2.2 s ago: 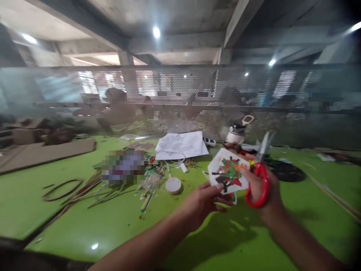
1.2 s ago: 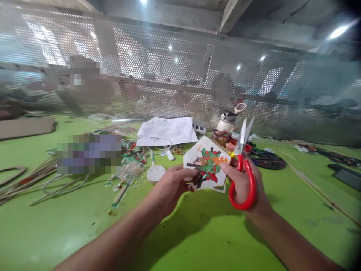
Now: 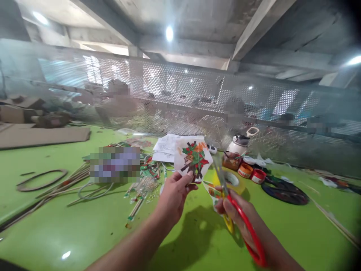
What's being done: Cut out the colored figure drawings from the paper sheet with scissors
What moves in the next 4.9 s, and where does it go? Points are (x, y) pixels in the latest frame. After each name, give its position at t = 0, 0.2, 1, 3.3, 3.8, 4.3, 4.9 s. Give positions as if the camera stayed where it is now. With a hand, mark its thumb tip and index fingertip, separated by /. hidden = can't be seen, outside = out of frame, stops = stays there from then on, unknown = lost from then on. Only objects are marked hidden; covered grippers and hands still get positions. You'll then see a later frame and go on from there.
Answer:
scissors with red and yellow handles: (231, 205) (223, 209) (224, 210) hidden (224, 212) stops
left hand: (195, 172)/(195, 171) (194, 171)/(194, 171) (206, 179)/(206, 177) (204, 182)/(203, 178) stops
right hand: (224, 195)/(217, 188) (214, 209)/(208, 199) (219, 211)/(208, 204) unknown

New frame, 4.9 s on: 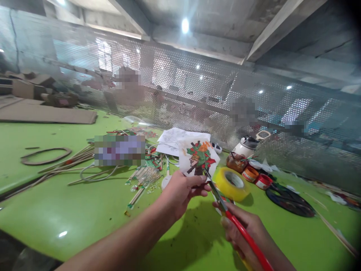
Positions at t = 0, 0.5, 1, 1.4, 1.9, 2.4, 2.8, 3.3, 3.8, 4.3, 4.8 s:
paper sheet with colored figure drawing: (199, 157) (198, 158) (191, 154) (211, 166) (216, 176) (208, 171) (218, 180) (221, 183) (195, 160) (195, 161) (197, 163)
scissors with red and yellow handles: (227, 214) (227, 215) (227, 213) (248, 203) (248, 206) (242, 207) (253, 203) (258, 200) (241, 203) (230, 212) (230, 212)
left hand: (208, 180)/(208, 176) (202, 170)/(206, 175) (197, 162)/(200, 167) (217, 180)/(218, 184) (220, 186)/(223, 189) (214, 179)/(214, 180) (224, 192)/(228, 190) (224, 191)/(227, 188) (206, 167)/(203, 161) (204, 171)/(204, 166) (206, 173)/(207, 171)
right hand: (222, 217)/(213, 206) (217, 217)/(211, 209) (217, 215)/(212, 205) (235, 200)/(234, 181) (228, 205)/(228, 195) (226, 205)/(228, 187) (235, 198)/(236, 178) (238, 198)/(240, 179) (238, 196)/(225, 186) (224, 212)/(212, 196) (227, 211)/(212, 198)

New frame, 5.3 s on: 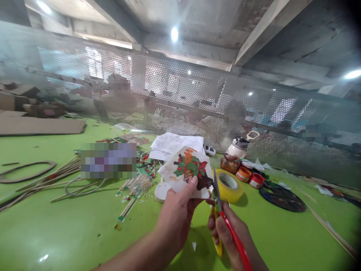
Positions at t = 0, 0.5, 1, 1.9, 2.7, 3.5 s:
paper sheet with colored figure drawing: (188, 169) (187, 169) (187, 169) (186, 169) (186, 168) (187, 162)

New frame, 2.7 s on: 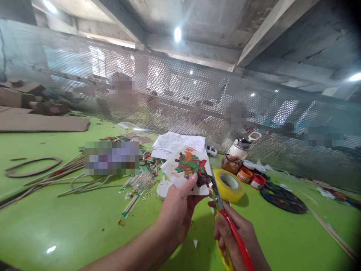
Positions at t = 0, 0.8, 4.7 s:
paper sheet with colored figure drawing: (189, 167) (189, 161) (197, 181)
scissors with red and yellow handles: (223, 213) (222, 215) (233, 255)
left hand: (197, 175)/(198, 173) (196, 174)/(198, 173) (195, 193)/(197, 192)
right hand: (215, 211)/(208, 207) (221, 208)/(208, 206) outside/(218, 244)

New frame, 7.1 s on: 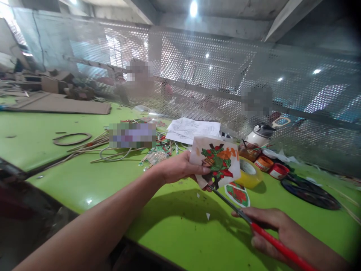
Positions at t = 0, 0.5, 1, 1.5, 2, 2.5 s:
right hand: (250, 239)/(238, 212) (252, 243)/(238, 214) (249, 244)/(236, 218) (247, 243)/(235, 217) (249, 246)/(235, 217) (247, 246)/(234, 217)

